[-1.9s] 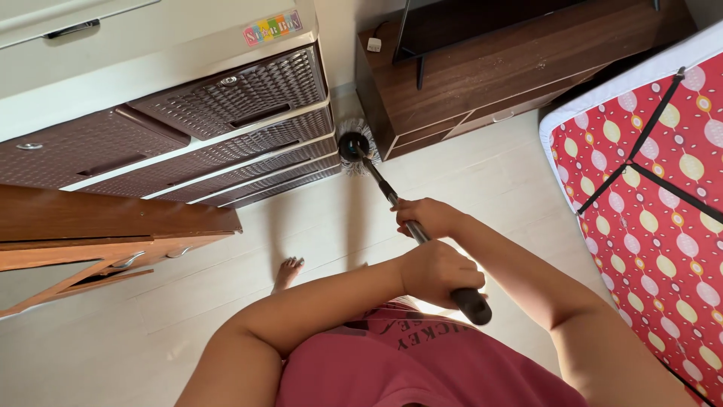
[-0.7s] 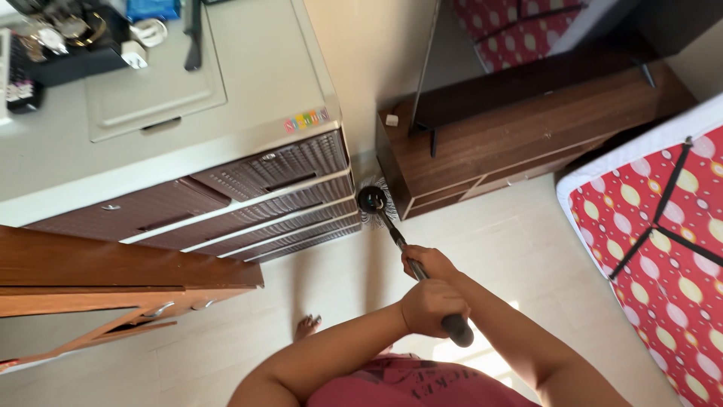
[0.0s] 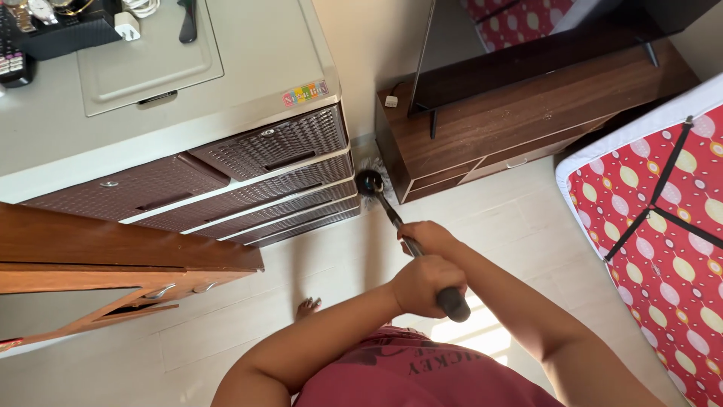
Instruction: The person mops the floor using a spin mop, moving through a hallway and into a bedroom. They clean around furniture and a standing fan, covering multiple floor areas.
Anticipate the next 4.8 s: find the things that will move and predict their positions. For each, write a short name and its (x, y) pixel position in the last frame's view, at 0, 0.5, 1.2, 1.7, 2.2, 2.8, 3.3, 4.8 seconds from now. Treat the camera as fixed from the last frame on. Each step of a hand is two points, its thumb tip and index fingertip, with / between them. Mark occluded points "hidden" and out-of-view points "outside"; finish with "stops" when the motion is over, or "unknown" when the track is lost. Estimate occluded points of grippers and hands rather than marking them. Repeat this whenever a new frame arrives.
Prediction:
spin mop with metal handle: (396, 220) (386, 199) (418, 268) (388, 321) outside outside outside (342, 349)
left hand: (463, 301)/(457, 294) (435, 254)/(426, 259) (505, 383)/(501, 364) outside outside outside outside (271, 373)/(271, 364)
right hand: (402, 247)/(401, 239) (384, 222)/(380, 213) (418, 289)/(423, 288) (365, 313)/(374, 327) outside outside outside (350, 316)/(365, 314)

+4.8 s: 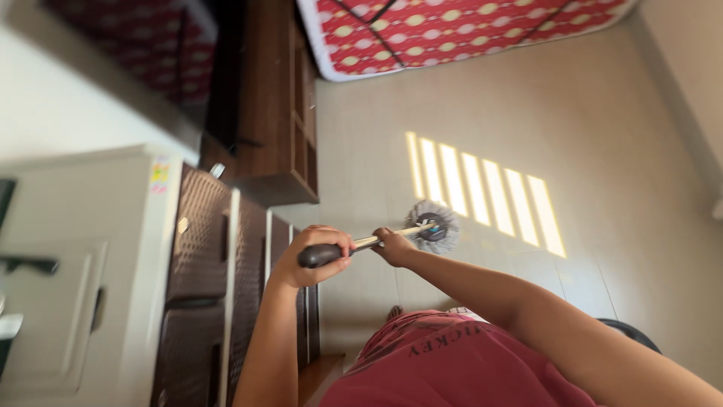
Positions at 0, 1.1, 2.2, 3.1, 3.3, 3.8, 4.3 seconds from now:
spin mop with metal handle: (378, 239) (421, 232) outside (632, 229) (522, 232) (365, 270) (309, 281)
left hand: (350, 259)/(345, 259) (446, 236)/(425, 237) (713, 229)/(722, 231) (578, 249)/(582, 247) (502, 254)/(502, 252) (342, 316)/(340, 320) (313, 305)/(302, 320)
right hand: (371, 246)/(373, 234) (401, 243)/(401, 238) (649, 309)/(660, 304) (568, 264)/(594, 243) (496, 249)/(508, 221) (359, 279)/(349, 265) (314, 287)/(305, 281)

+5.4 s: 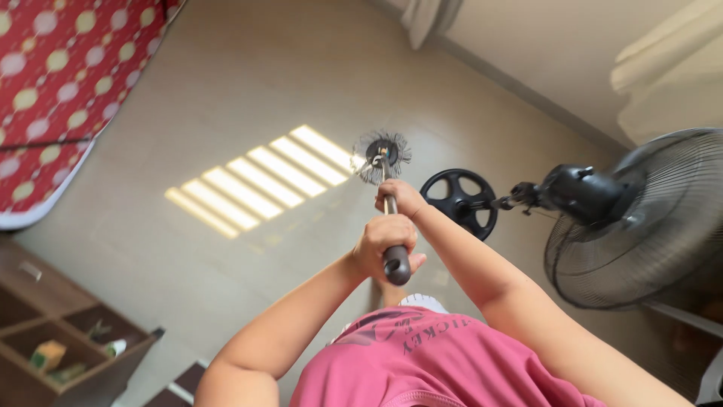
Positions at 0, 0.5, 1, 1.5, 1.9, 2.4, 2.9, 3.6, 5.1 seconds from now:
spin mop with metal handle: (387, 187) (430, 76) (405, 121) (316, 272) outside outside outside (414, 230) (347, 300)
left hand: (426, 252)/(405, 255) (426, 99)/(417, 103) (395, 175)/(389, 171) (292, 366)/(292, 366) outside outside outside (439, 297)/(440, 296) outside
right hand: (376, 202)/(382, 201) (441, 199)/(449, 188) (410, 202)/(412, 193) (321, 261)/(320, 252) (276, 395)/(272, 387) outside outside (395, 225)/(399, 221) (353, 291)/(344, 278)

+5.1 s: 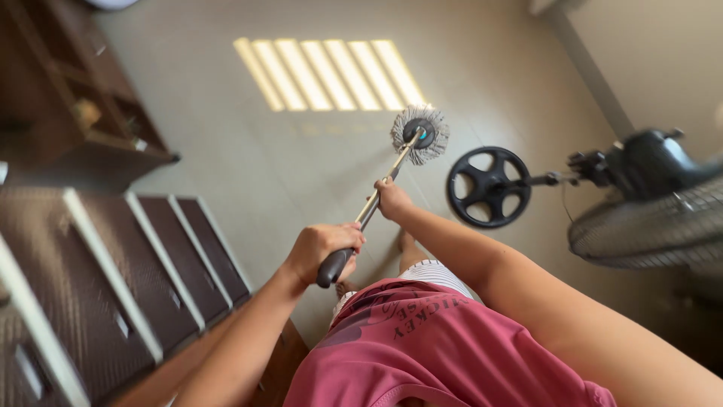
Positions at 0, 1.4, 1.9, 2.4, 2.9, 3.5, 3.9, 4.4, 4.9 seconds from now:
spin mop with metal handle: (382, 190) (246, 339) (388, 243) (439, 201) (330, 286) (228, 378) (271, 348) (427, 236) (544, 134)
left hand: (355, 257)/(356, 256) outside (427, 322)/(410, 323) (453, 261)/(441, 255) (306, 381)/(304, 389) outside outside (500, 311)/(475, 315) (613, 173)/(607, 170)
right hand: (377, 202)/(375, 187) (257, 326)/(262, 317) (377, 235)/(383, 233) (443, 198)/(431, 183) (347, 270)/(329, 258) (246, 354)/(244, 343) (278, 329)/(282, 319) (399, 233)/(409, 231) (510, 138)/(512, 137)

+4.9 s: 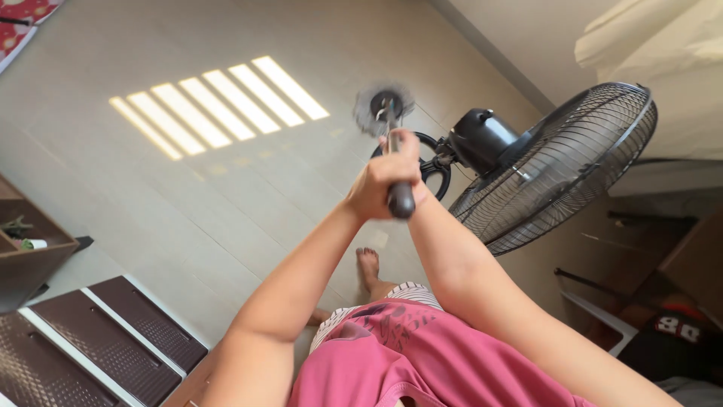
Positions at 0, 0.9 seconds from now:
spin mop with metal handle: (392, 140) (318, 164)
left hand: (418, 190)/(410, 190) (303, 208)/(303, 210)
right hand: (387, 139)/(390, 137) (347, 189)/(362, 161)

